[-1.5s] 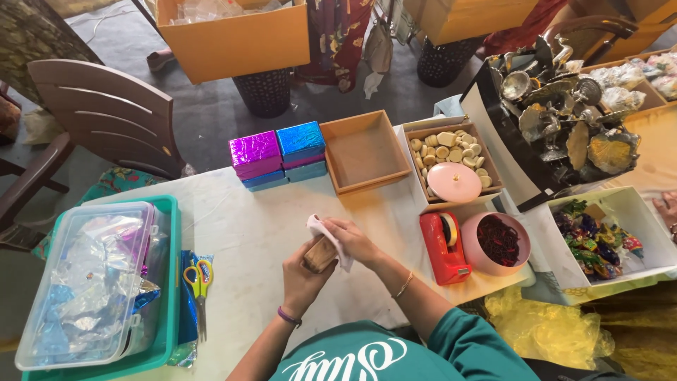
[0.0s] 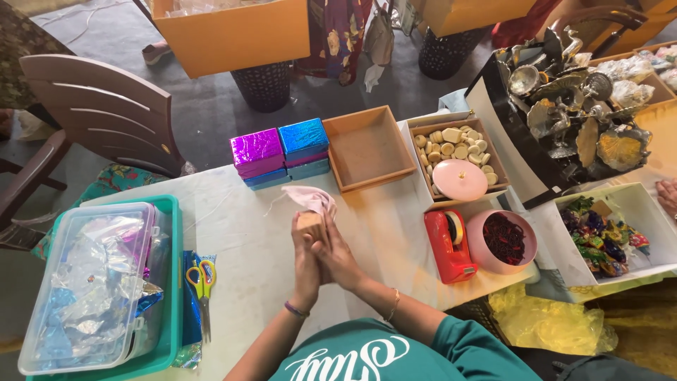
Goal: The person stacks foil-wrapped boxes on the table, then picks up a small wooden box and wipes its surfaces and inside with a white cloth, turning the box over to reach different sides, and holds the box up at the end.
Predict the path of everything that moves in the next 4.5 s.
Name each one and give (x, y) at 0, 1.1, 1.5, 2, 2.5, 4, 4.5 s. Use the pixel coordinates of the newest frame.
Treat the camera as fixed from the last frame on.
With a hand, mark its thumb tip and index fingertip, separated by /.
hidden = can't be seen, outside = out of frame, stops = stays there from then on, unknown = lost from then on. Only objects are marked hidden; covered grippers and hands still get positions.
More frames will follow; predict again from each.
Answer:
small wooden box with hinged lid: (311, 233) (296, 242) (297, 245) (300, 251) (315, 233) (321, 258) (313, 259)
white cloth: (313, 200) (305, 251) (302, 240) (306, 222) (346, 225) (332, 223) (309, 243)
left hand: (306, 239)/(297, 213) (265, 237)/(280, 216) (274, 241)/(285, 217) (273, 237)/(287, 215) (307, 242)/(266, 222) (333, 268)/(328, 247) (323, 262)/(316, 253)
right hand: (313, 246)/(326, 207) (317, 265)/(299, 237) (319, 253)/(312, 224) (314, 244)/(309, 214) (338, 235)/(339, 210) (321, 231)/(328, 240) (303, 256)/(294, 248)

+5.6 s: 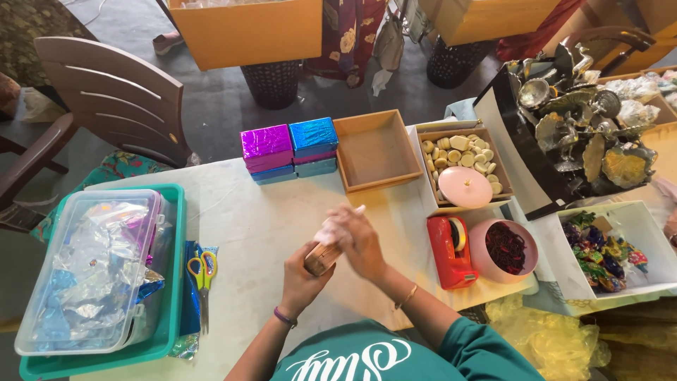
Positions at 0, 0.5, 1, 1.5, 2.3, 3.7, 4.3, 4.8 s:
small wooden box with hinged lid: (324, 255) (326, 228) (325, 233) (336, 230) (330, 243) (350, 252) (396, 252) (379, 258)
white cloth: (333, 229) (349, 243) (345, 241) (347, 264) (372, 218) (355, 255) (389, 248) (390, 249)
left hand: (333, 264)/(325, 242) (330, 249)/(320, 228) (323, 244)/(310, 225) (317, 242)/(309, 220) (309, 234)/(313, 225) (337, 237)/(340, 228) (412, 266)/(403, 232) unknown
right hand: (342, 229)/(335, 219) (363, 213)/(349, 206) (320, 266)/(329, 211) (354, 226)/(340, 209) (386, 203)/(387, 203) (354, 249)/(352, 232) (390, 240)/(383, 215) (393, 236)/(391, 225)

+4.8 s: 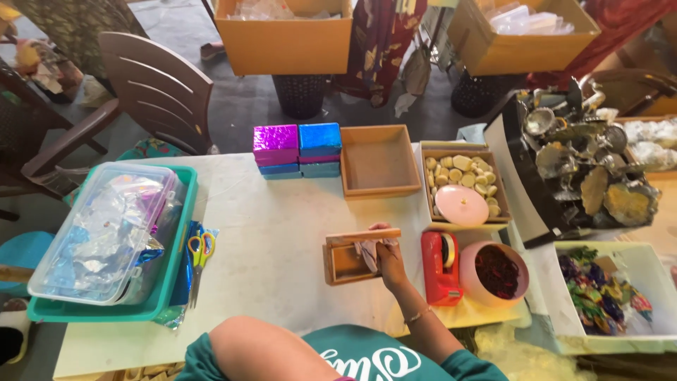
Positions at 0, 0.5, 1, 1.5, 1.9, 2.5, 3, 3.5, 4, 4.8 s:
small wooden box with hinged lid: (358, 257) (351, 250) (327, 251) (319, 239) (318, 241) (316, 249) (313, 252) (314, 243) stops
white cloth: (369, 251) (364, 241) (340, 238) (330, 219) (327, 223) (332, 230) (327, 229) (328, 221) (323, 229) (311, 230)
right hand: (374, 238)/(373, 228) (369, 232)/(368, 219) (343, 230)/(346, 210) (328, 226)/(332, 212) (326, 233)/(326, 220) (324, 239)/(327, 227) (323, 237)/(327, 227) (323, 226)/(323, 216) (323, 236)/(330, 231) (314, 232)/(313, 225)

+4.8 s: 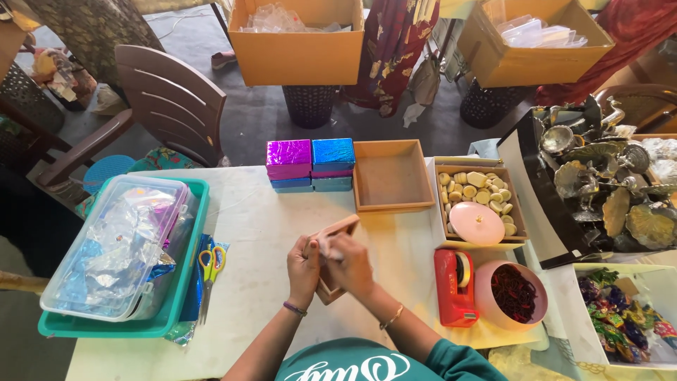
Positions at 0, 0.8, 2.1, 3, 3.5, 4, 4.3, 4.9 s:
small wooden box with hinged lid: (332, 259) (321, 254) (324, 238) (327, 261) (329, 264) (334, 265) (334, 266) (330, 268)
white cloth: (328, 248) (321, 271) (323, 255) (318, 254) (343, 252) (330, 264) (345, 253) (339, 256)
left hand: (313, 241)/(319, 250) (318, 245)/(308, 246) (314, 228)/(310, 230) (301, 242)/(317, 241) (310, 243)/(315, 248) (318, 246)/(322, 251) (310, 246)/(318, 254) (304, 247)/(319, 248)
right hand: (330, 250)/(330, 243) (318, 279)/(312, 269) (323, 255)/(321, 246) (329, 257)/(323, 249) (344, 250)/(343, 239) (325, 270)/(322, 266) (347, 244)/(346, 234) (339, 252)/(342, 243)

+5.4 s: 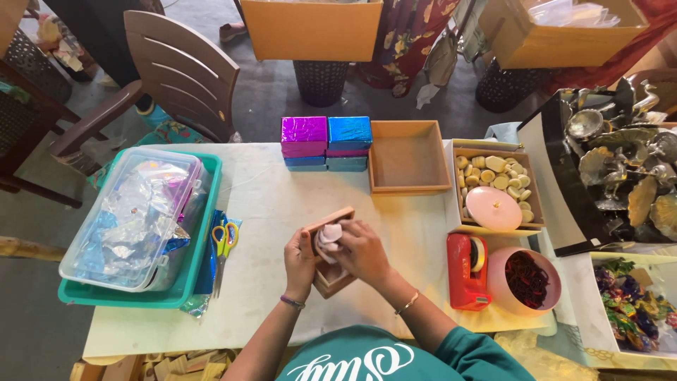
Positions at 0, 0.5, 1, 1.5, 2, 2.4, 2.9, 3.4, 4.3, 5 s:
small wooden box with hinged lid: (331, 252) (331, 255) (332, 249) (337, 245) (339, 241) (340, 241) (339, 242) (341, 245) (349, 262) (331, 245)
white cloth: (329, 239) (340, 240) (338, 241) (343, 237) (334, 247) (353, 233) (349, 223) (354, 228) (358, 246) (330, 231)
left hand: (306, 231)/(321, 230) (304, 234)/(321, 237) (306, 228)/(320, 233) (314, 222)/(325, 233) (321, 224)/(326, 234) (318, 225)/(325, 232) (315, 219)/(330, 222) (320, 225)/(330, 229) (332, 246)/(334, 251) (307, 227)/(326, 225)
right hand: (332, 248)/(330, 234) (342, 244)/(338, 231) (342, 241)/(337, 222) (355, 241)/(342, 220) (338, 249)/(339, 244) (350, 234)/(350, 224) (346, 244)/(347, 228) (359, 244)/(350, 220) (360, 255)/(360, 247) (338, 245)/(335, 228)

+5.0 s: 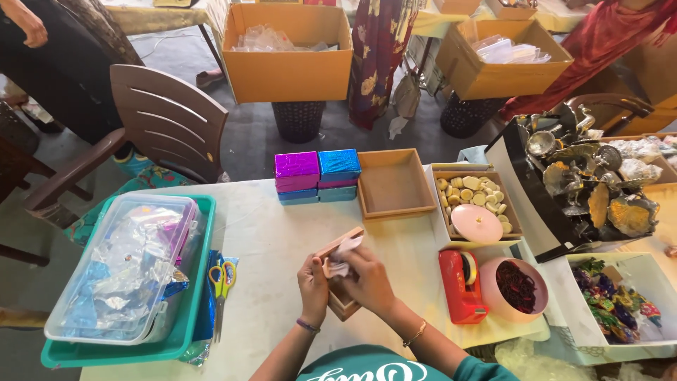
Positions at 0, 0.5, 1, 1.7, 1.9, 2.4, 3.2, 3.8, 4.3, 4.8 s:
small wooden box with hinged lid: (341, 273) (343, 271) (337, 275) (332, 283) (332, 285) (342, 275) (340, 266) (351, 265) (345, 265) (342, 257)
white cloth: (340, 259) (343, 265) (342, 261) (331, 272) (327, 283) (335, 279) (340, 289) (341, 295) (348, 271) (337, 279)
left hand: (316, 258)/(332, 254) (337, 262)/(343, 256) (327, 262)/(334, 261) (309, 271)/(324, 267) (309, 271)/(325, 266) (322, 262)/(331, 263) (323, 257)/(327, 257) (353, 270)/(336, 255) (334, 261)/(327, 257) (328, 256)/(322, 254)
right hand: (348, 272)/(344, 256) (344, 287)/(339, 278) (344, 283)/(339, 268) (344, 284)/(336, 264) (333, 294)/(325, 279) (334, 288)/(327, 267) (343, 304)/(340, 277) (342, 295)/(346, 274) (347, 287)/(348, 270) (334, 299)/(330, 290)

